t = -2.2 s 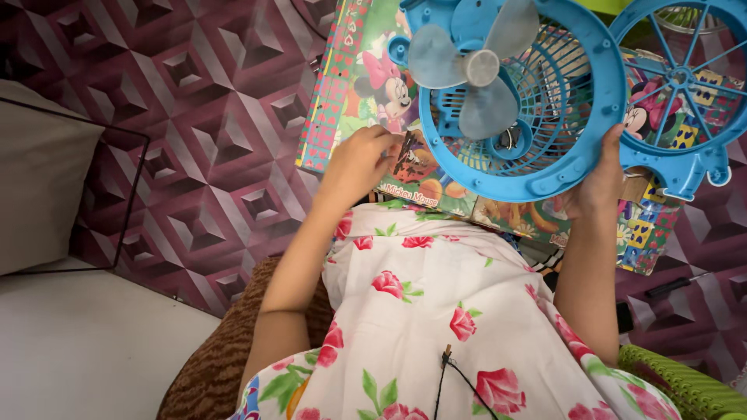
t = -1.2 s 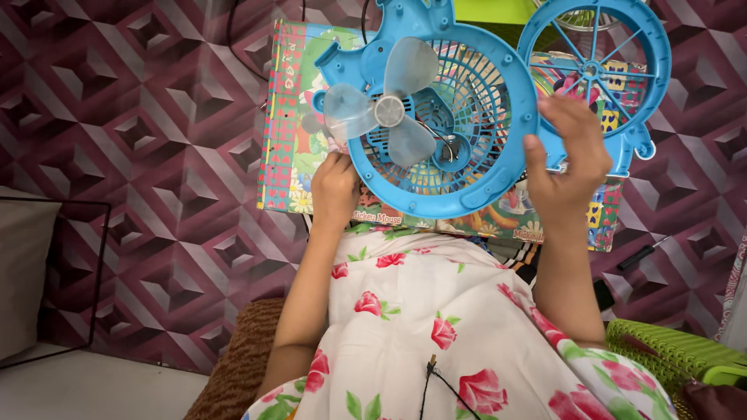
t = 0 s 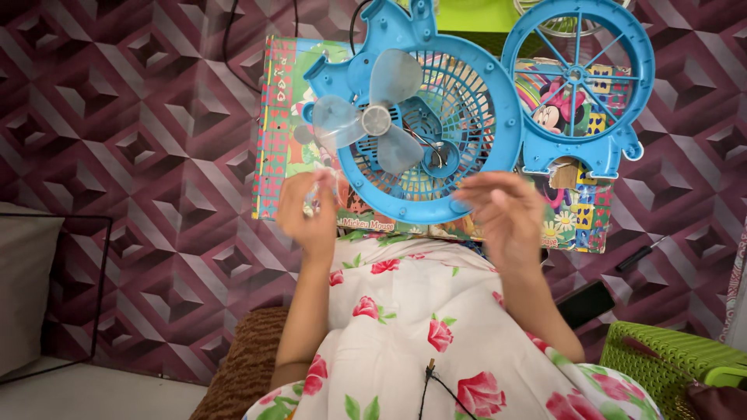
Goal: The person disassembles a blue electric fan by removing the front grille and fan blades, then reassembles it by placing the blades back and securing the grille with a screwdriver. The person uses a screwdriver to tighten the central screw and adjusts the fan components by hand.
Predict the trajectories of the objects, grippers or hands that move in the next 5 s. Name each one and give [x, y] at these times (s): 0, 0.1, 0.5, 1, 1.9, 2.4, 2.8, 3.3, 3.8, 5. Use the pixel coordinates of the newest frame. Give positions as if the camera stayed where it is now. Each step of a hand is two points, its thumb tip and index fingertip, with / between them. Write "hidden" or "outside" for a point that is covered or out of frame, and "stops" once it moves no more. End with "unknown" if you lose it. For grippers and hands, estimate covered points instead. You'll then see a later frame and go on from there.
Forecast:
left hand: [332, 180]/[325, 176] [375, 204]/[377, 200] [438, 215]/[440, 193] [441, 176]/[424, 145] [433, 153]/[458, 114] [431, 156]/[454, 115] [430, 154]/[454, 115] [430, 160]/[457, 122] [509, 227]/[529, 210] [425, 175]/[418, 153]
right hand: [498, 189]/[483, 171] [469, 193]/[441, 180] [471, 188]/[448, 188] [501, 173]/[502, 148] [463, 177]/[475, 149] [463, 178]/[474, 152] [462, 178]/[470, 155] [526, 167]/[498, 162] [560, 177]/[520, 151] [500, 178]/[513, 154]

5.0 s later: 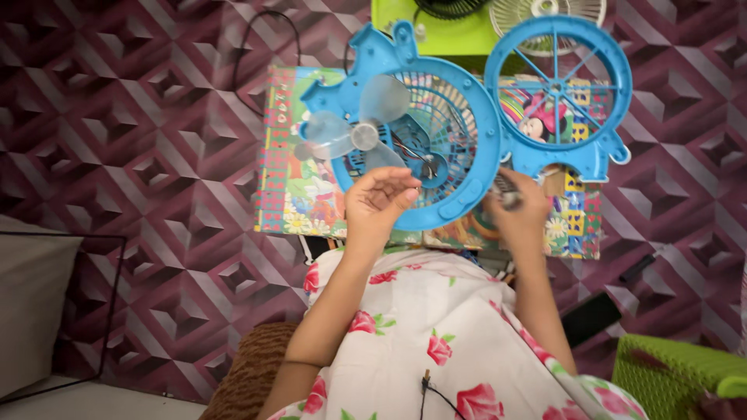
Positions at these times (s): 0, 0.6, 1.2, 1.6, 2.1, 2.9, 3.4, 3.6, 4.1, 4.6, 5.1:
stars-and-stripes screwdriver: [509, 196] [578, 220] [533, 208] [533, 208] [516, 196] [577, 199] [567, 194] [565, 194] [560, 193] [561, 192] [553, 181]
small metal screw: hidden hidden [413, 193] [414, 194] [414, 196] [456, 180] [449, 179] [447, 183] [447, 183] [446, 183] [445, 169]
left hand: [413, 193]/[406, 172] [402, 192]/[393, 172] [405, 199]/[397, 179] [403, 198]/[401, 185] [414, 210]/[397, 172] [420, 221]/[439, 188] [413, 196]/[416, 165] [409, 190]/[402, 171] [421, 199]/[418, 195] [430, 194]/[440, 169] [422, 209]/[418, 206]
right hand: [491, 196]/[502, 173] [640, 238]/[681, 214] [589, 225]/[621, 202] [592, 225]/[621, 200] [578, 196]/[576, 180] [649, 209]/[668, 189] [636, 197]/[638, 187] [638, 200]/[631, 195] [634, 193]/[633, 189] [631, 196]/[627, 189] [613, 181]/[613, 169]

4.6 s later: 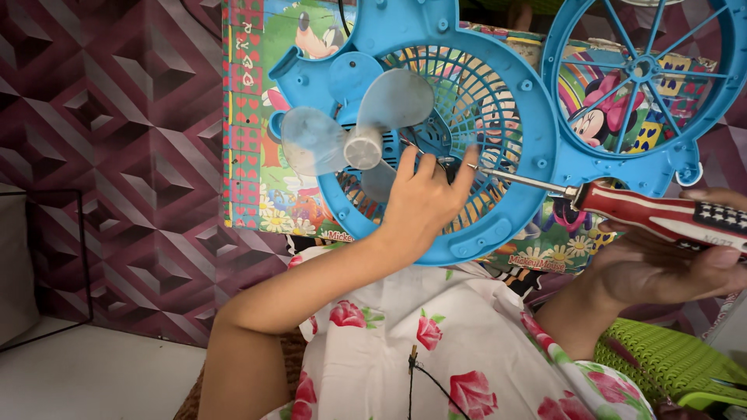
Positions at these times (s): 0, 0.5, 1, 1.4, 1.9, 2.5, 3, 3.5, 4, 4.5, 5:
stars-and-stripes screwdriver: [624, 205] [628, 206] [560, 186] [538, 178] [502, 184] [497, 203] [474, 219] hidden hidden hidden hidden
left hand: [449, 183]/[467, 151] [437, 198]/[432, 195] [436, 201]/[431, 195] [433, 199]/[430, 193] [435, 197]/[430, 189] [441, 193]/[435, 187] [454, 193]/[464, 173] [439, 174]/[441, 172] [431, 170]/[437, 167] [431, 166]/[434, 168] [434, 167]/[444, 164]
right hand: [733, 248]/[723, 225] [732, 249]/[726, 212] [569, 204]/[639, 174] [542, 190]/[595, 160] [494, 189]/[528, 160] [464, 228]/[469, 199] [464, 241]/[462, 202] [464, 239]/[477, 221] [472, 226]/[467, 209] [459, 216]/[490, 184] [463, 227]/[466, 198]

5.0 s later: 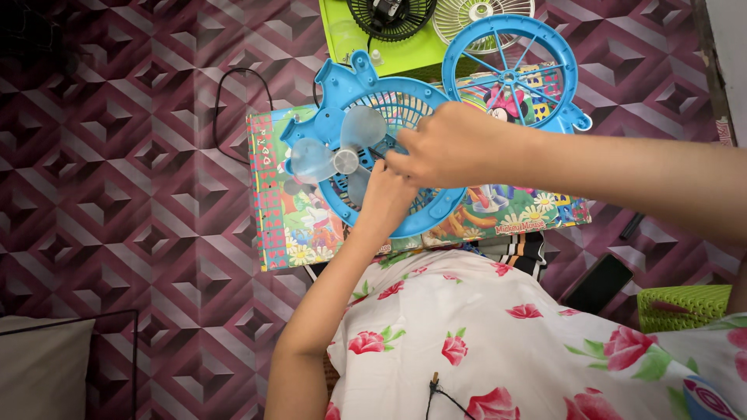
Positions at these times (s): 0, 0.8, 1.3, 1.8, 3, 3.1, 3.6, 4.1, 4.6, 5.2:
left hand: [406, 187]/[412, 183] [402, 187]/[409, 187] [429, 163]/[406, 130] [429, 166]/[365, 108] [419, 163]/[365, 113] [431, 178]/[364, 117] [427, 171]/[384, 111] [419, 166]/[384, 119] [429, 172]/[387, 122] [421, 176]/[370, 115]
right hand: [418, 182]/[410, 159] [411, 177]/[447, 149] [386, 157]/[434, 136] [431, 156]/[401, 141] [431, 154]/[391, 149] [427, 162]/[395, 147] [424, 176]/[405, 153] [412, 176]/[415, 146] [422, 172]/[417, 152] [428, 160]/[393, 147]

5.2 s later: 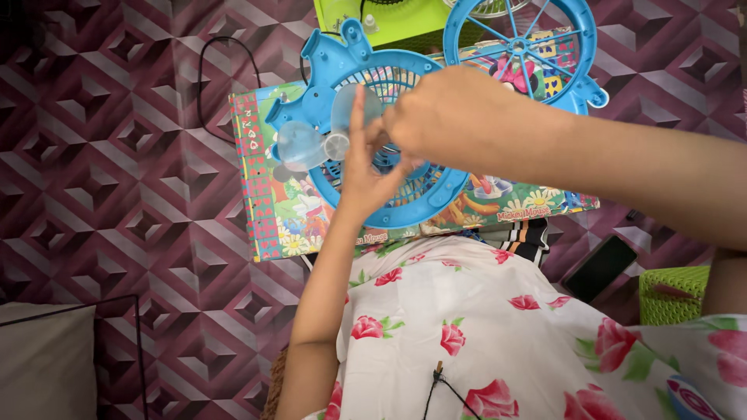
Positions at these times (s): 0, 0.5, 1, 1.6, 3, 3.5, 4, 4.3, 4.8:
stars-and-stripes screwdriver: hidden hidden hidden [424, 133] hidden hidden hidden hidden [554, 87]
left hand: [418, 159]/[359, 92] [413, 153]/[388, 94] [432, 166]/[397, 96] [431, 146]/[406, 78] [432, 152]/[400, 90] [423, 163]/[394, 110] [417, 170]/[393, 119] [418, 171]/[394, 117] [387, 159]/[392, 100]
right hand: [423, 144]/[384, 131] [408, 153]/[411, 143] [426, 123]/[451, 126] [452, 140]/[401, 123] [408, 127]/[445, 122] [453, 150]/[426, 132] [436, 174]/[425, 156] [418, 168]/[402, 141] [629, 77]/[631, 61]

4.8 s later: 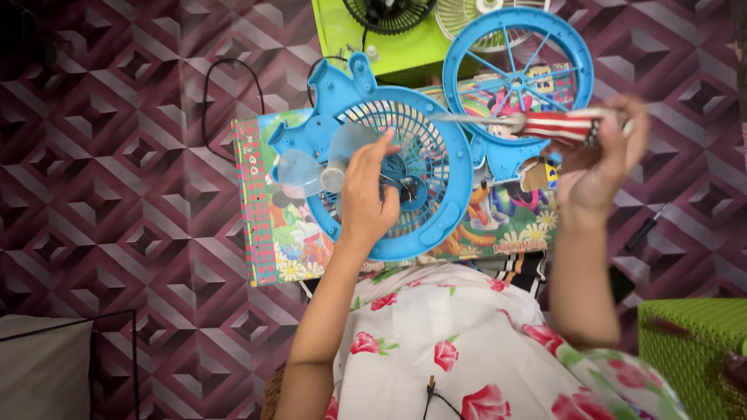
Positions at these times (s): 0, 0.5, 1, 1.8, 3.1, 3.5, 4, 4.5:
stars-and-stripes screwdriver: [543, 125] [538, 145] [523, 150] [517, 152] [510, 159] [508, 163] [523, 162] [492, 194]
left hand: [385, 185]/[390, 132] [394, 88]/[380, 45] [366, 66]/[335, 36] [343, 13]/outside [338, 29]/outside [335, 20]/outside [396, 75]/[371, 4] [384, 201]/[359, 159]
right hand: [611, 120]/[614, 104] [575, 157]/[563, 148] [562, 155]/[551, 147] [555, 150]/[545, 142] [548, 152]/[536, 144] [549, 157]/[538, 148] [563, 165]/[555, 155] [547, 199]/[543, 178]

